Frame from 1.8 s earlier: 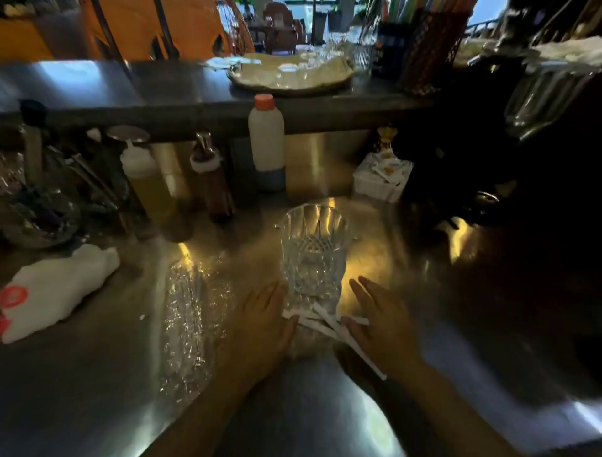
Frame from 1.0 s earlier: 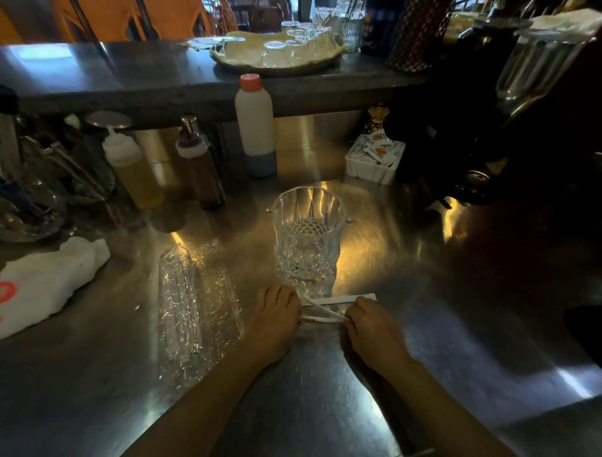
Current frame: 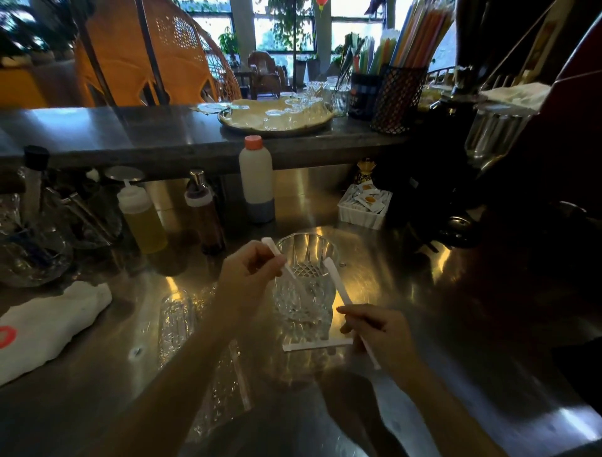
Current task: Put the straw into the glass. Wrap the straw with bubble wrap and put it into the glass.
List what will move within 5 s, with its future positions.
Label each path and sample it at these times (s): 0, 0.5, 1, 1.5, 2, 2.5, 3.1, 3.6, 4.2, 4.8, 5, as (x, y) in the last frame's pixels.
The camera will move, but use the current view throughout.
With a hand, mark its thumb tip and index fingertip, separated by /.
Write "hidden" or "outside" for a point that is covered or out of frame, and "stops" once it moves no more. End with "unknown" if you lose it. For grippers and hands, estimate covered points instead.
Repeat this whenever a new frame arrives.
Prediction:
white paper-wrapped straw: (290, 275) (284, 210) (281, 233) (288, 262) (293, 256) stops
white paper-wrapped straw: (351, 311) (352, 219) (308, 232) (302, 255) hidden hidden hidden hidden hidden hidden hidden
white paper-wrapped straw: (318, 345) (318, 345) (318, 345) (318, 345) (312, 340) (314, 355) (325, 259) (309, 271) hidden hidden hidden
clear plastic wrap: (202, 358) (202, 358) (202, 358) (202, 358) (202, 358) (202, 358) (202, 358) (202, 358) (202, 358) (188, 346) (190, 347)
bundle of paper-wrapped straws: (177, 330) (177, 330) (177, 330) (177, 330) (177, 330) (177, 330) (177, 330) (177, 330) (177, 330) (144, 339) (146, 341)
left hand: (282, 256)/(284, 260) (276, 186)/(274, 193) (284, 211)/(278, 209) (283, 225)/(275, 224) (292, 321)/(283, 314) (297, 355)/(275, 342) (296, 365)/(273, 336) (297, 363)/(274, 336) (286, 360)/(278, 352) (206, 367)/(193, 349) (203, 372)/(182, 346)
right hand: (347, 316)/(336, 304) (350, 226)/(344, 230) (307, 226)/(306, 231) (305, 235)/(309, 236) (320, 333)/(317, 324) (328, 369)/(323, 358) (316, 259)/(316, 267) (312, 257)/(318, 262) (255, 284)/(254, 280) (209, 370)/(202, 343) (208, 380)/(205, 343)

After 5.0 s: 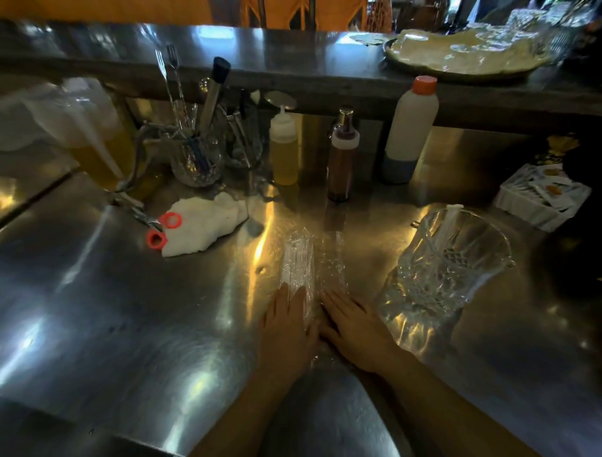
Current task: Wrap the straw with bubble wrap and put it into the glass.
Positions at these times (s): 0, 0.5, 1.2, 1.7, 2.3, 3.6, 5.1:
clear plastic wrap: (315, 287) (324, 313) (328, 313) (324, 306) (301, 315) (292, 337) (276, 321)
bundle of paper-wrapped straws: (297, 273) (295, 301) (294, 279) (291, 286) (247, 300) (225, 319) (271, 394)
left hand: (316, 312)/(301, 281) (292, 319)/(290, 301) (305, 321)/(303, 293) (299, 305)/(289, 269) (224, 304)/(225, 286) (218, 318)/(212, 298) (253, 365)/(261, 354)
right hand: (318, 321)/(319, 286) (336, 337)/(340, 300) (351, 328)/(349, 311) (320, 336)/(326, 300) (330, 339)/(331, 302) (317, 348)/(319, 309) (300, 293)/(300, 275)

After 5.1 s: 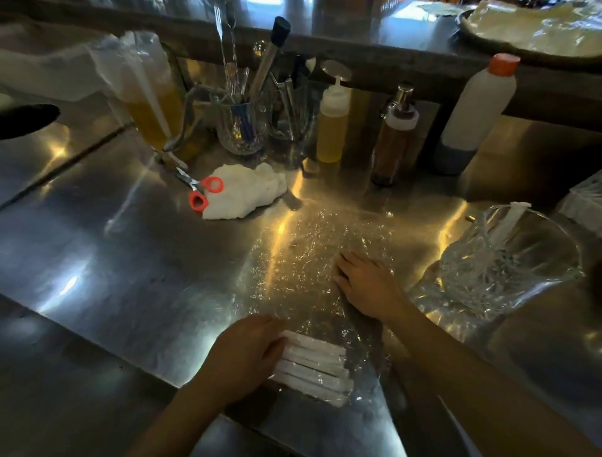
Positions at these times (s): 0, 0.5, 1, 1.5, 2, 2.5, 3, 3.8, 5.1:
clear plastic wrap: (310, 297) (318, 296) (324, 277) (337, 241) (328, 239) (331, 212) (341, 217) (398, 227) (464, 263)
bundle of paper-wrapped straws: (296, 365) (289, 364) (297, 355) (314, 329) (316, 331) (343, 308) (385, 294) (471, 286) (576, 321)
left hand: (284, 334)/(291, 326) (267, 271)/(255, 262) (260, 257)/(258, 261) (328, 195)/(332, 161) (415, 203)/(420, 199) (397, 135)/(389, 145) (345, 114)/(341, 121) (378, 146)/(364, 126) (412, 173)/(407, 186)
right hand: (334, 273)/(335, 255) (368, 277)/(394, 268) (381, 269)/(385, 275) (383, 227)/(386, 237) (384, 226)/(390, 231) (400, 262)/(399, 262) (459, 245)/(459, 245) (539, 234)/(543, 224) outside

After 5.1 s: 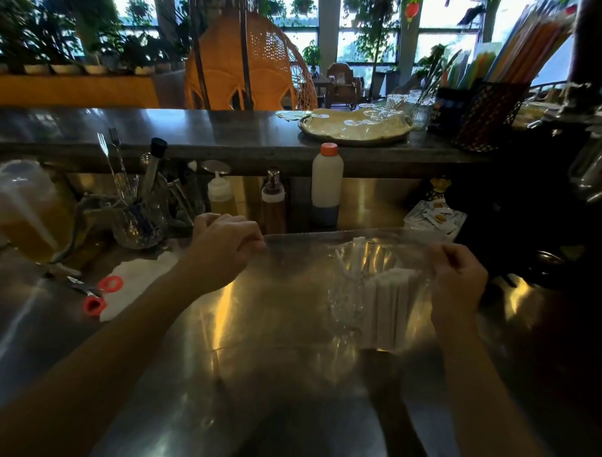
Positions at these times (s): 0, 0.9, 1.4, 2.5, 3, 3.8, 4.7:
clear plastic wrap: (315, 290) (332, 313) (349, 295) (318, 291) (366, 250) (548, 214) (518, 191)
bundle of paper-wrapped straws: (388, 309) (376, 335) (355, 325) (304, 329) (335, 298) (476, 297) (462, 272)
left hand: (261, 235)/(260, 245) (287, 267)/(284, 232) (302, 236)/(303, 242) (327, 245)/(326, 248) (371, 195)/(365, 197) (538, 112)/(527, 115) (471, 112)/(463, 117)
right hand: (432, 243)/(427, 243) (413, 252)/(410, 248) (463, 257)/(456, 255) (399, 321)/(405, 306) (417, 340)/(422, 327) outside outside

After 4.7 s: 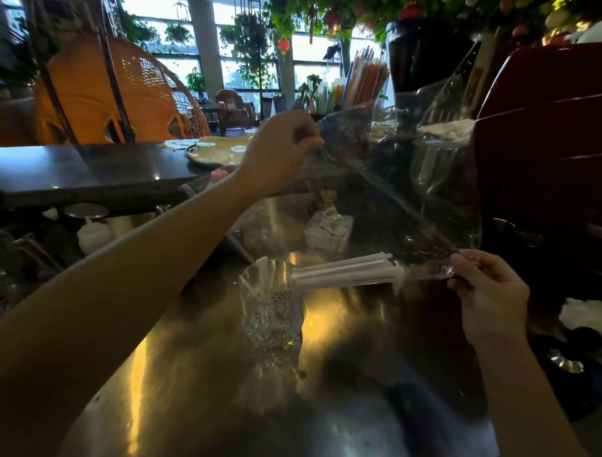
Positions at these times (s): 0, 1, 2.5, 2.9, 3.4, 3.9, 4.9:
clear plastic wrap: (367, 198) (363, 193) (321, 181) (303, 172) (287, 167) (271, 175) (256, 130)
bundle of paper-wrapped straws: (344, 272) (324, 275) (305, 269) (293, 268) (283, 273) (274, 279) (274, 279)
left hand: (320, 139)/(316, 143) (322, 141)/(317, 143) (250, 173)/(250, 175) (231, 178)/(231, 178) (214, 182)/(217, 183) (208, 197)/(208, 200) (172, 136)/(174, 136)
right hand: (453, 257)/(463, 253) (424, 270)/(421, 266) (375, 242)/(372, 238) (363, 221)/(362, 219) (355, 199)/(353, 200) (322, 209)/(319, 203) (337, 125)/(339, 125)

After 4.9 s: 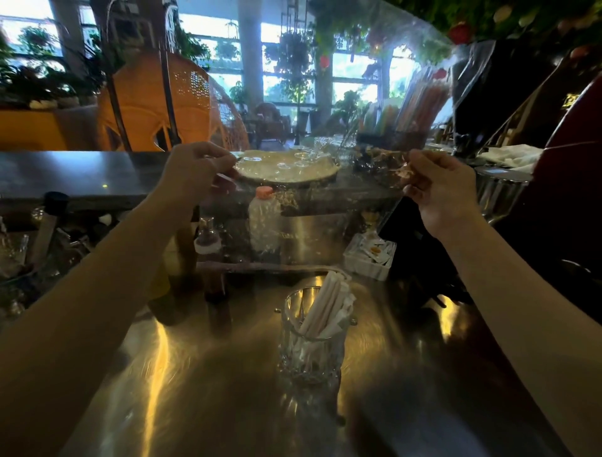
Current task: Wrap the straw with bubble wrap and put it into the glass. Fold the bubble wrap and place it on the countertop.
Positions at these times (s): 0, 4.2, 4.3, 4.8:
clear plastic wrap: (320, 155) (181, 453) (180, 454) (181, 402)
left hand: (233, 156)/(236, 157) outside outside (77, 400)/(78, 401)
right hand: (408, 154)/(413, 155) (240, 391)/(239, 380) (241, 395)/(233, 387) (231, 338)/(238, 333)

